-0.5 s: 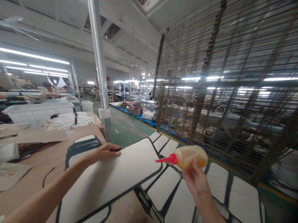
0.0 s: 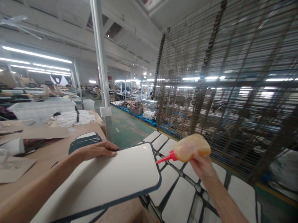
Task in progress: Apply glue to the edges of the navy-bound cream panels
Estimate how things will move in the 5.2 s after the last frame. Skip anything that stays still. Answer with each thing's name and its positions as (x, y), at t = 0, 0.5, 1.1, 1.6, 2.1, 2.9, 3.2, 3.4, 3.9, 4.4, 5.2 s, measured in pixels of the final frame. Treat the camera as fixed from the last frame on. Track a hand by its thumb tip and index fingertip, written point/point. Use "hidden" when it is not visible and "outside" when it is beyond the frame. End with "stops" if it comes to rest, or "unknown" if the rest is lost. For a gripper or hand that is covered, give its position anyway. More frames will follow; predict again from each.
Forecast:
glue squeeze bottle with red nozzle: (189, 149) (194, 153) (195, 156) (192, 157) (186, 157) (178, 158) (175, 159) (174, 161) (171, 164) (168, 168) (163, 176)
navy-bound cream panel: (107, 181) (107, 184) (106, 180) (113, 180) (117, 179) (120, 179) (122, 179) (123, 179) (123, 178) (125, 172) (125, 166)
left hand: (118, 155)/(123, 160) (118, 155)/(124, 159) (116, 155)/(123, 159) (118, 158)/(125, 158) (122, 160)/(126, 161) (124, 159)/(127, 160) (124, 157)/(126, 159) (124, 156)/(126, 159) (124, 154)/(125, 156) (125, 151)/(125, 152) (124, 148)/(124, 149)
right hand: (193, 151)/(194, 138) (198, 156)/(197, 141) (199, 160)/(199, 143) (193, 158)/(198, 150) (187, 157)/(192, 150) (179, 158)/(185, 149) (177, 160)/(181, 151) (176, 162)/(180, 153) (172, 166)/(175, 157) (169, 170)/(172, 161) (165, 180)/(170, 166)

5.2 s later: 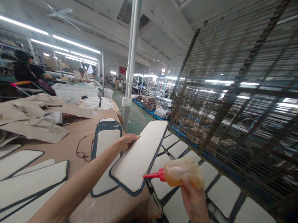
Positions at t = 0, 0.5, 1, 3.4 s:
glue squeeze bottle with red nozzle: (181, 173) (181, 176) (181, 170) (204, 183)
navy-bound cream panel: (141, 154) (140, 150) (139, 150) (171, 163)
left hand: (142, 138)/(142, 139) (140, 135)/(139, 136) (140, 135)/(140, 136) (169, 153)/(165, 143)
right hand: (183, 177)/(188, 165) (181, 180)/(183, 171) (182, 173)/(186, 162) (208, 184)/(210, 172)

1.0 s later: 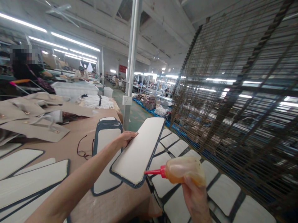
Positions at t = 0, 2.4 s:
glue squeeze bottle with red nozzle: (183, 170) (206, 183)
navy-bound cream panel: (140, 149) (172, 162)
left hand: (141, 134)/(140, 135) (171, 153)/(166, 142)
right hand: (184, 174)/(188, 162) (210, 184)/(212, 171)

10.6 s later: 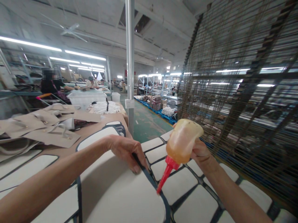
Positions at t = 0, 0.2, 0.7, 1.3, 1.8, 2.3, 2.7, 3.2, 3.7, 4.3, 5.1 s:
glue squeeze bottle with red nozzle: (182, 142) (183, 143) (188, 144) (188, 142) (175, 143) (167, 148) (166, 154) (169, 156) (174, 154) (168, 152) (160, 156)
navy-bound cream panel: (117, 187) (116, 188) (114, 184) (103, 178) (93, 173) (87, 172) (86, 173) (89, 170) (105, 170) (110, 168) (110, 173)
left hand: (142, 178)/(150, 180) (141, 176)/(149, 179) (136, 169)/(142, 172) (126, 153)/(126, 160) (118, 149)/(121, 154) (113, 146)/(114, 153) (111, 146)/(114, 152) (111, 144)/(117, 148) (115, 145)/(120, 145) (117, 145)/(121, 147) (118, 142)/(119, 145)
right hand: (188, 144)/(176, 124) (187, 144)/(177, 126) (191, 144)/(185, 131) (190, 145)/(190, 128) (177, 145)/(180, 131) (168, 149)/(171, 137) (166, 156)/(169, 142) (169, 158)/(175, 144) (171, 156)/(182, 147) (167, 153)/(174, 148) (159, 158)/(164, 153)

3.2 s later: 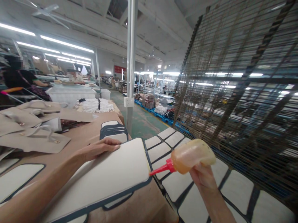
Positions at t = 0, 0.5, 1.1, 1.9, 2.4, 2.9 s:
glue squeeze bottle with red nozzle: (190, 157) (193, 155) (185, 152) (178, 157) (177, 162) (178, 168)
navy-bound cream panel: (100, 180) (115, 177) (121, 174) (120, 179) (124, 177) (126, 171)
left hand: (122, 148)/(127, 151) (124, 148)/(128, 147) (126, 148)/(128, 150) (127, 145)/(126, 148) (130, 141)/(128, 144) (130, 139)/(128, 141)
right hand: (194, 160)/(192, 144) (192, 157)/(199, 147) (186, 154)/(191, 148) (179, 159)/(181, 154) (179, 164)/(182, 159) (180, 171)/(184, 152)

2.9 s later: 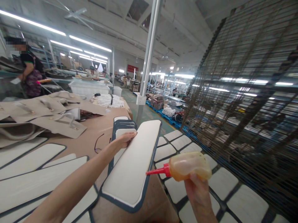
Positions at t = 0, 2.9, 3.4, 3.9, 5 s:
glue squeeze bottle with red nozzle: (187, 167) hidden hidden (158, 144) (158, 159)
navy-bound cream panel: (135, 162) hidden (146, 134) (151, 136) (117, 147)

